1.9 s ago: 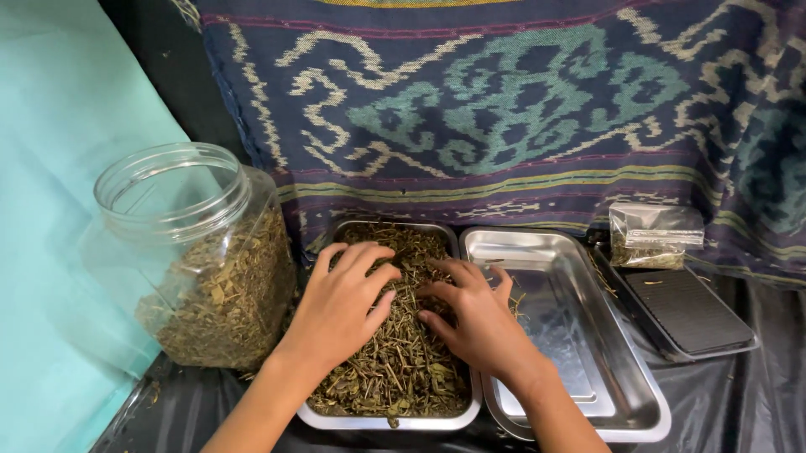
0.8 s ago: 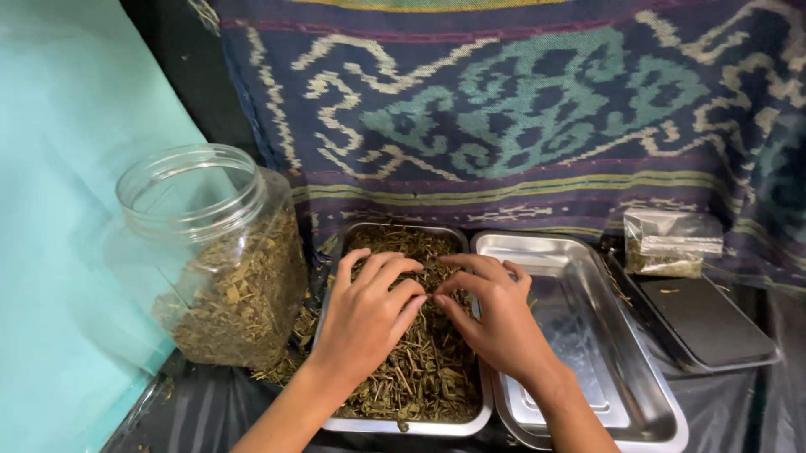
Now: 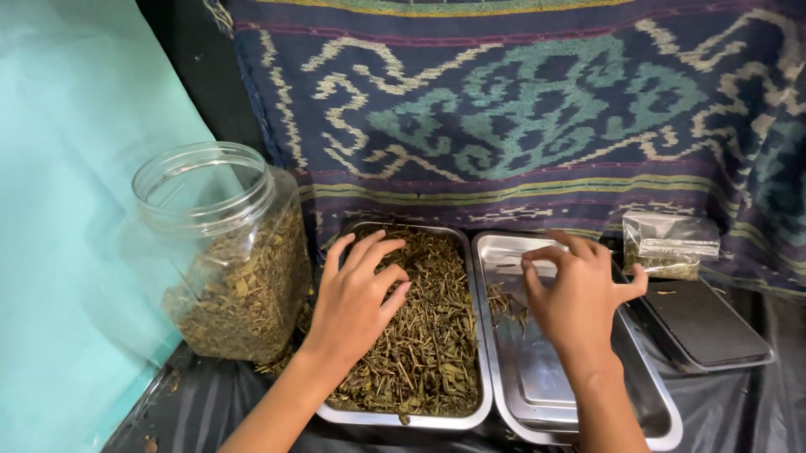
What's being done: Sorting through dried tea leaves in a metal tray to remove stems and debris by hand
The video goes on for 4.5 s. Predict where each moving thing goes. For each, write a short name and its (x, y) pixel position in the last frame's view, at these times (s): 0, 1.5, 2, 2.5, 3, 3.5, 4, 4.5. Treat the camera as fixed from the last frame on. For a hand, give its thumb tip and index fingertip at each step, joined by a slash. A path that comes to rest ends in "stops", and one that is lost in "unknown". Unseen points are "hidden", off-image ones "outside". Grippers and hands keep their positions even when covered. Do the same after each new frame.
thin tea stem: hidden (432, 292) (495, 268) hidden hidden hidden hidden hidden
left hand: (406, 280)/(402, 281) (420, 295)/(419, 288) (395, 280)/(393, 279) (386, 277)/(384, 278) (392, 290)/(392, 288) (420, 309)/(420, 294) (410, 299)/(410, 294) (416, 301)/(419, 281)
right hand: (528, 268)/(529, 264) (445, 305)/(447, 302) (508, 280)/(506, 276) (520, 289)/(518, 285) (455, 325)/(455, 325) (442, 312)/(441, 309) (443, 310)/(439, 302) (440, 308)/(440, 301)

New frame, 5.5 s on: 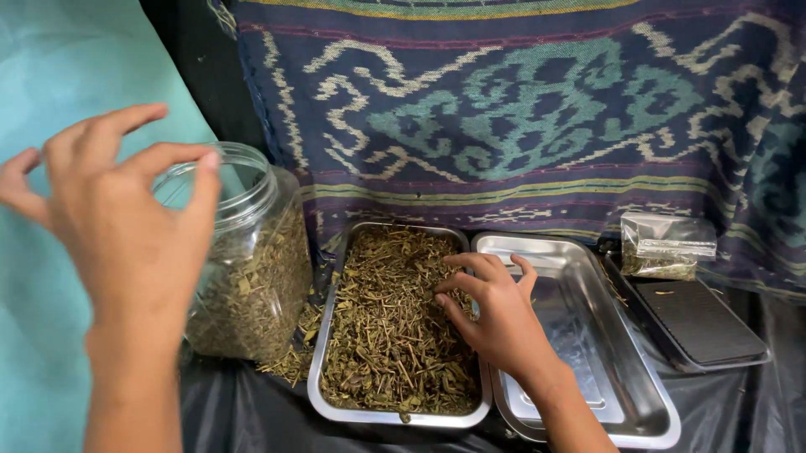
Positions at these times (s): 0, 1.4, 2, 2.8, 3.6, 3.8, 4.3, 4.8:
thin tea stem: hidden hidden hidden hidden (448, 288) (508, 266) hidden hidden
left hand: (204, 152)/(204, 160) (404, 305)/(401, 283) (400, 285)/(400, 281) (415, 298)/(411, 294) (404, 289)/(400, 287) (404, 279)/(402, 279) stops
right hand: (441, 305)/(442, 300) (443, 308)/(443, 303) (447, 305)/(449, 300) (445, 307)/(447, 300) (459, 299)/(456, 293) (521, 282)/(522, 275) (452, 301)/(450, 296) (517, 278)/(518, 269)

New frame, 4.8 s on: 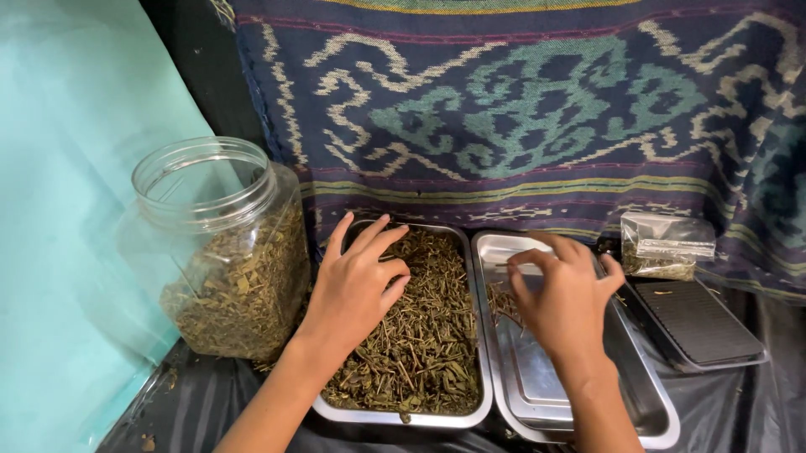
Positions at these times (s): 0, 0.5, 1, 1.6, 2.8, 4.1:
left hand: (405, 275)/(402, 277) (411, 288)/(412, 279) (423, 302)/(424, 293) (417, 288)/(412, 288) (418, 294)/(414, 292) (414, 298)/(415, 292)
right hand: (514, 277)/(515, 268) (431, 322)/(431, 310) (443, 305)/(441, 301) (485, 287)/(474, 277) (475, 288)/(474, 285) (479, 290)/(479, 284)

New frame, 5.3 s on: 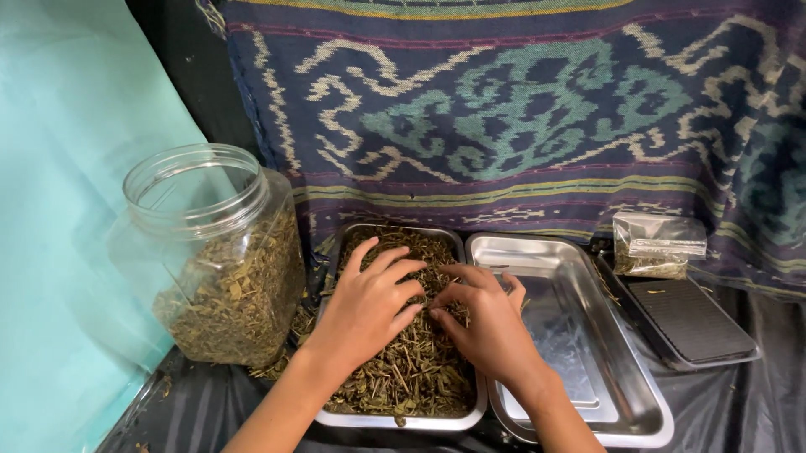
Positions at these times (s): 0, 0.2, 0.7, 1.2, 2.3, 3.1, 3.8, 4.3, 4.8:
small pale piece of tea debris: hidden hidden hidden hidden (437, 304) (378, 219) hidden hidden hidden
left hand: (415, 308)/(418, 296) (416, 310)/(417, 300) (418, 312)/(417, 301) (411, 294)/(406, 297) (427, 307)/(429, 291) (369, 217)/(372, 215) (404, 264)/(403, 258) (407, 324)/(401, 308) (405, 302)/(402, 298)
right hand: (438, 317)/(439, 316) (436, 313)/(439, 312) (436, 312)/(439, 309) (478, 280)/(481, 278) (451, 315)/(450, 311) (441, 318)/(442, 312) (442, 320)/(441, 310) (437, 324)/(438, 316) (436, 331)/(440, 323)

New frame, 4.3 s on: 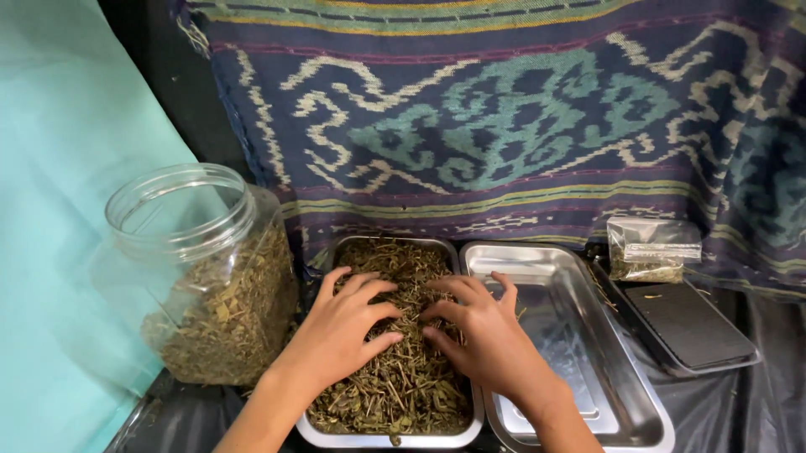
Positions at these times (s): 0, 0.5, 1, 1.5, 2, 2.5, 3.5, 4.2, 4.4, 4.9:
left hand: (399, 337)/(393, 321) (396, 315)/(393, 311) (393, 314)/(402, 293) (385, 306)/(387, 296) (387, 310)/(389, 305) (399, 318)/(397, 310) (402, 319)/(404, 311) (406, 320)/(411, 312) (410, 322)/(413, 314) (394, 311)/(395, 307)
right hand: (429, 337)/(429, 328) (427, 343)/(431, 336) (413, 356)/(421, 348) (414, 355)/(403, 310) (411, 358)/(414, 343) (419, 330)/(422, 324) (426, 324)/(427, 320) (428, 333)/(427, 318) (431, 330)/(433, 327) (479, 311)/(474, 300)

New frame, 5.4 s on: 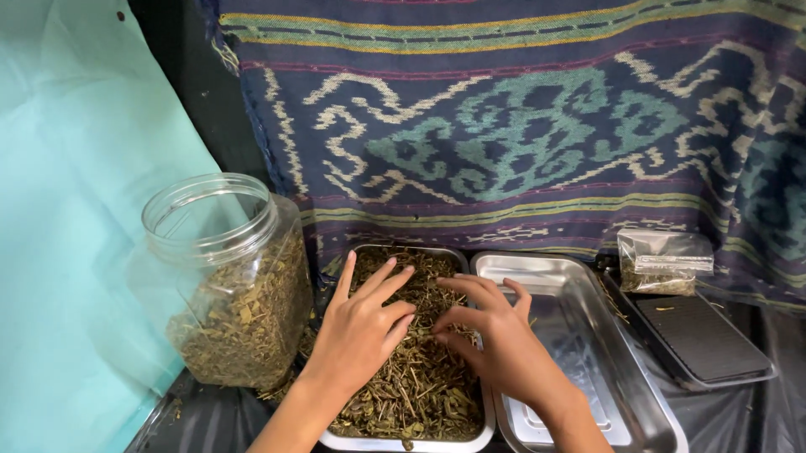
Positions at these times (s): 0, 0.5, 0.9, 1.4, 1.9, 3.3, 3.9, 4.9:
left hand: (409, 321)/(411, 312) (407, 314)/(412, 308) (408, 316)/(411, 308) (421, 327)/(427, 315) (427, 332)/(430, 325) (372, 313)/(355, 313) (426, 288)/(446, 269) (410, 324)/(409, 316)
right hand: (442, 349)/(444, 343) (519, 295)/(520, 284) (457, 347)/(454, 338) (451, 335)/(450, 332) (440, 339)/(443, 337) (445, 338)/(447, 330) (446, 340)/(448, 329) (449, 345)/(444, 335)

